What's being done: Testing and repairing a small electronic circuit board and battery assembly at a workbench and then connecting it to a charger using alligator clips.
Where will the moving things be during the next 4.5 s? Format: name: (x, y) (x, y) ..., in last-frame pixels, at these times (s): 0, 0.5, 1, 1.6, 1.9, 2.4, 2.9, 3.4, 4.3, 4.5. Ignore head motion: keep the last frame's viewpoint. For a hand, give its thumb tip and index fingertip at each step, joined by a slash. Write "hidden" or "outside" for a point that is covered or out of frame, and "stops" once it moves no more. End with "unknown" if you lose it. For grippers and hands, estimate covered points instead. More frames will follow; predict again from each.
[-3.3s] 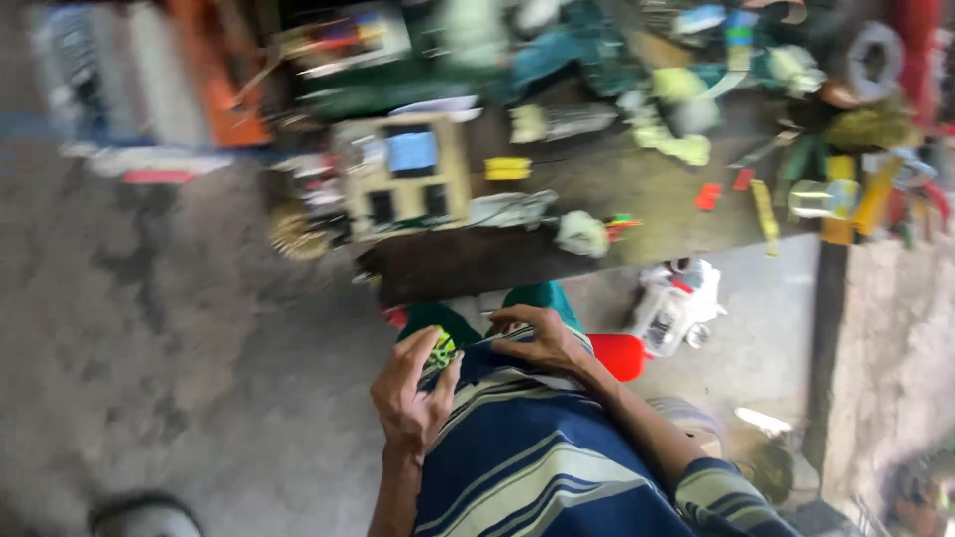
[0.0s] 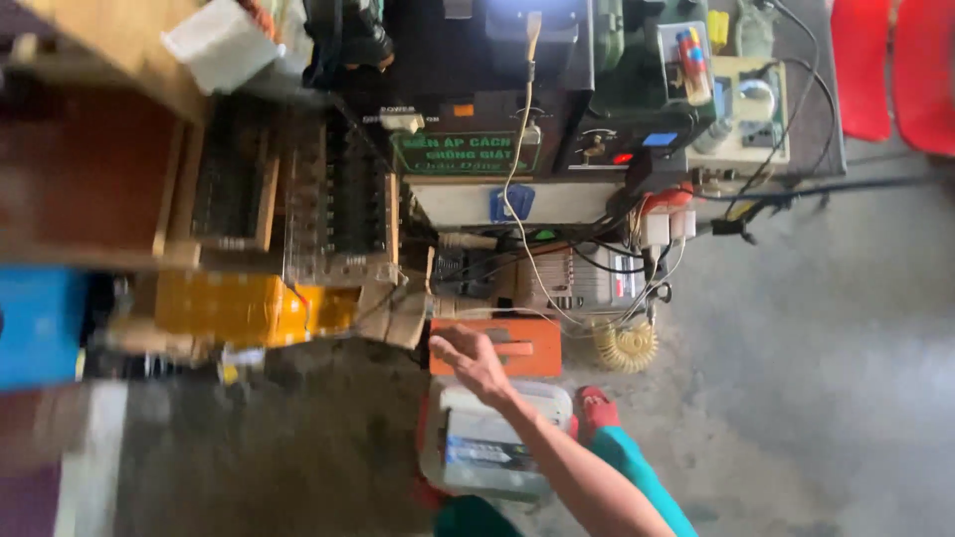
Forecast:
small green and yellow battery pack: hidden hidden (376, 515) (389, 488) (417, 496) (445, 520) (452, 512) (458, 523) (429, 509) (424, 506)
black alligator clip with lead: hidden (400, 293) (406, 313) (445, 388) (467, 437) (464, 464) (466, 474) (472, 479) (459, 496) (455, 496)
right hand: (430, 340)/(429, 335) (396, 297)/(396, 291) (405, 313)/(404, 319) (451, 399)/(437, 391) (465, 452)/(450, 430) (469, 472)/(452, 453) (473, 477)/(455, 461) (478, 481)/(460, 464) (472, 512)/(445, 500) (466, 510)/(443, 501)

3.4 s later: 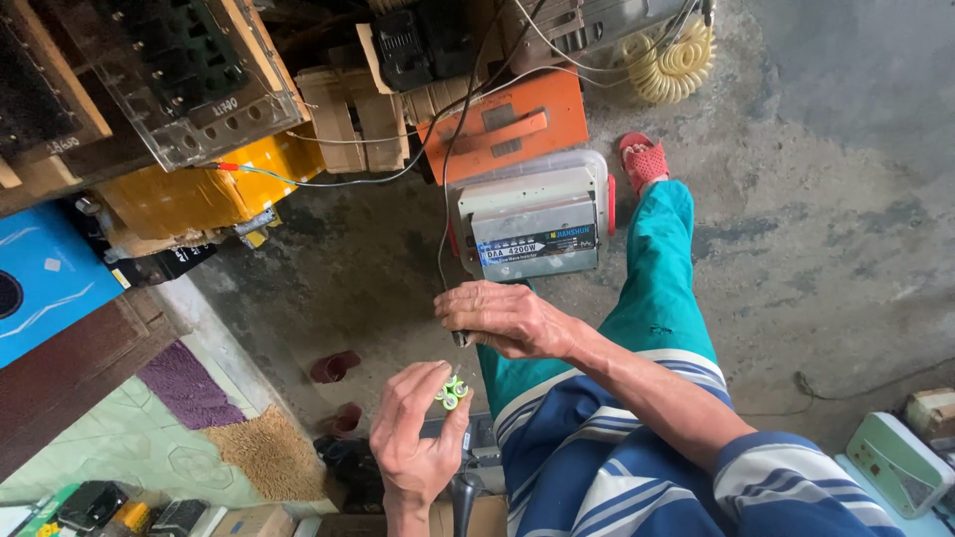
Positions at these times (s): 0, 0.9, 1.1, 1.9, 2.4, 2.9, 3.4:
small green and yellow battery pack: (452, 392) (419, 384) (414, 381) (410, 369) (404, 366) (408, 361) (412, 360)
black alligator clip with lead: (461, 339) (452, 357) (448, 357) (442, 347) stops
left hand: (467, 391)/(446, 369) (429, 372)/(406, 366) (423, 371)/(403, 365) (422, 360)/(401, 355) (418, 354)/(395, 351) (421, 355)/(398, 348) (422, 353)/(402, 347)
right hand: (468, 340)/(443, 326) (467, 375)/(441, 360) (461, 373)/(440, 360) (455, 365)/(438, 352) stops

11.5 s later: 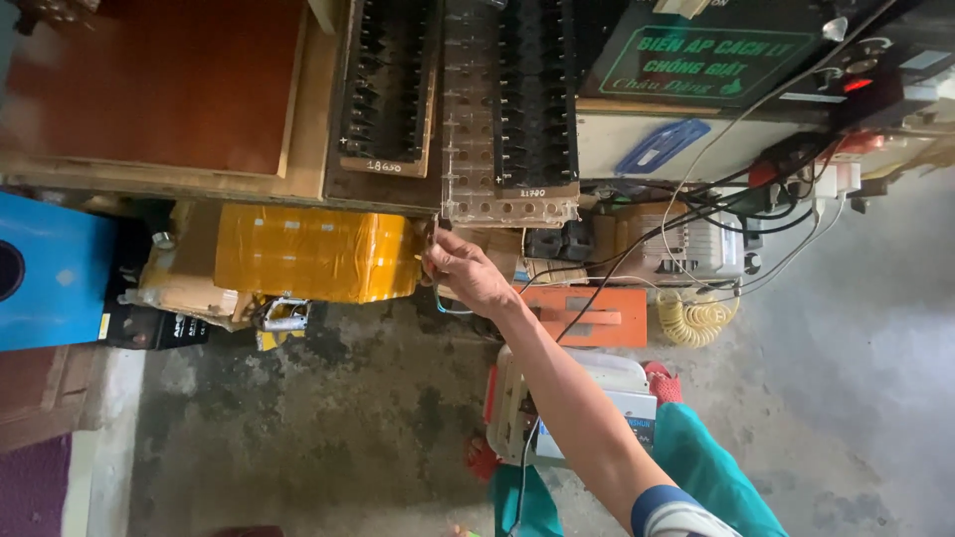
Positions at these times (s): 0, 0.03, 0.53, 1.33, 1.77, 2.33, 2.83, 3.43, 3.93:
black alligator clip with lead: hidden hidden hidden outside (569, 533) outside outside outside hidden
red alligator clip with lead: (430, 243) (430, 244) (431, 237) (428, 320) (554, 459) (659, 476) (684, 505) (672, 515) (714, 513)
right hand: (429, 247)/(420, 232) (432, 244)/(420, 233) (437, 238)/(425, 239) (441, 331)/(427, 336) (572, 466)/(545, 444) (680, 476)/(641, 465) (700, 504)/(669, 510) (693, 512)/(665, 522) (732, 521)/(684, 496)

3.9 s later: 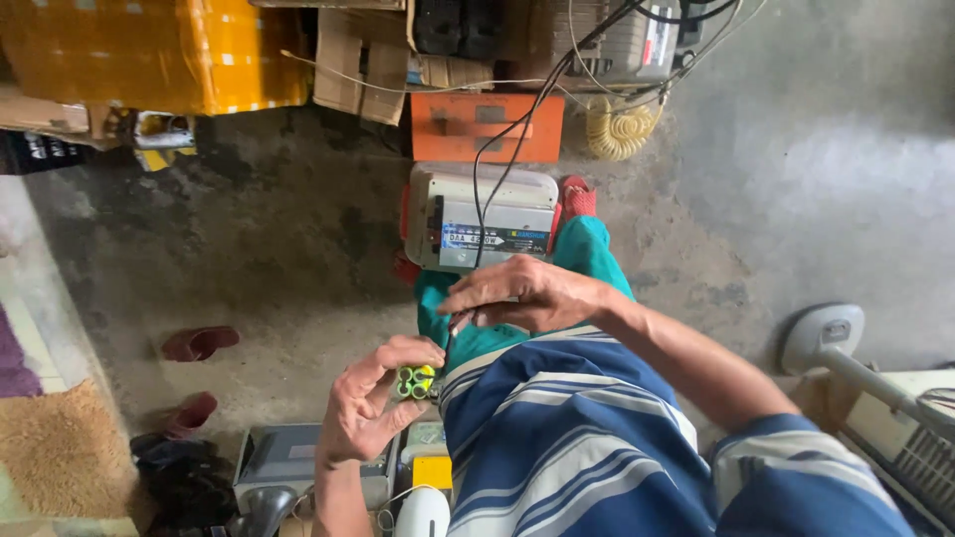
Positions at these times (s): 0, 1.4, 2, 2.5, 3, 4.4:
small green and yellow battery pack: (415, 382) (421, 396) (436, 382) (421, 367) (420, 352) (411, 342)
black alligator clip with lead: hidden (458, 399) (469, 393) (464, 384) (461, 378) (454, 365)
red alligator clip with lead: (460, 322) (454, 341) (458, 338) (470, 332) (469, 324) (453, 311)
left hand: (429, 404)/(435, 364) (441, 416)/(439, 375) (450, 407)/(457, 367) (437, 392)/(436, 349) (433, 377)/(431, 335) (427, 366)/(421, 326)
right hand: (474, 327)/(436, 310) (464, 353)/(439, 336) (470, 356)/(436, 327) (477, 333)/(465, 311) (477, 322)/(467, 301) (461, 309)/(452, 288)

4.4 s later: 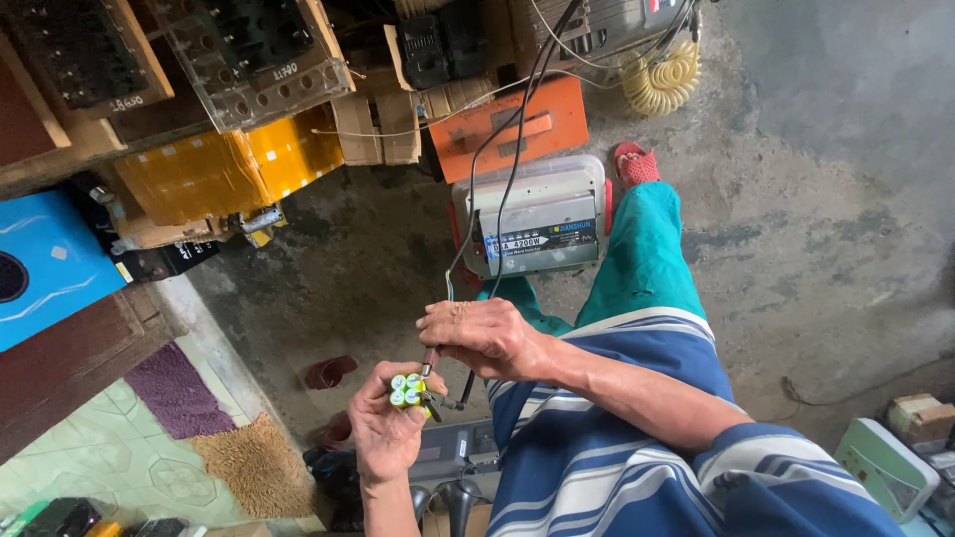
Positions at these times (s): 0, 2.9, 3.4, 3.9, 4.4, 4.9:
small green and yellow battery pack: (406, 389) hidden (409, 277) (439, 301) (488, 268) (523, 252)
black alligator clip with lead: (449, 403) hidden (434, 269) (452, 283) (502, 258) (537, 249)
red alligator clip with lead: (428, 359) hidden (414, 246) (430, 272) (473, 257) (505, 254)
right hand: (436, 355)/(423, 339) (659, 149)/(650, 144) (509, 253)/(524, 180) (457, 236)/(478, 188) (545, 179)/(557, 142) (566, 174)/(570, 140)

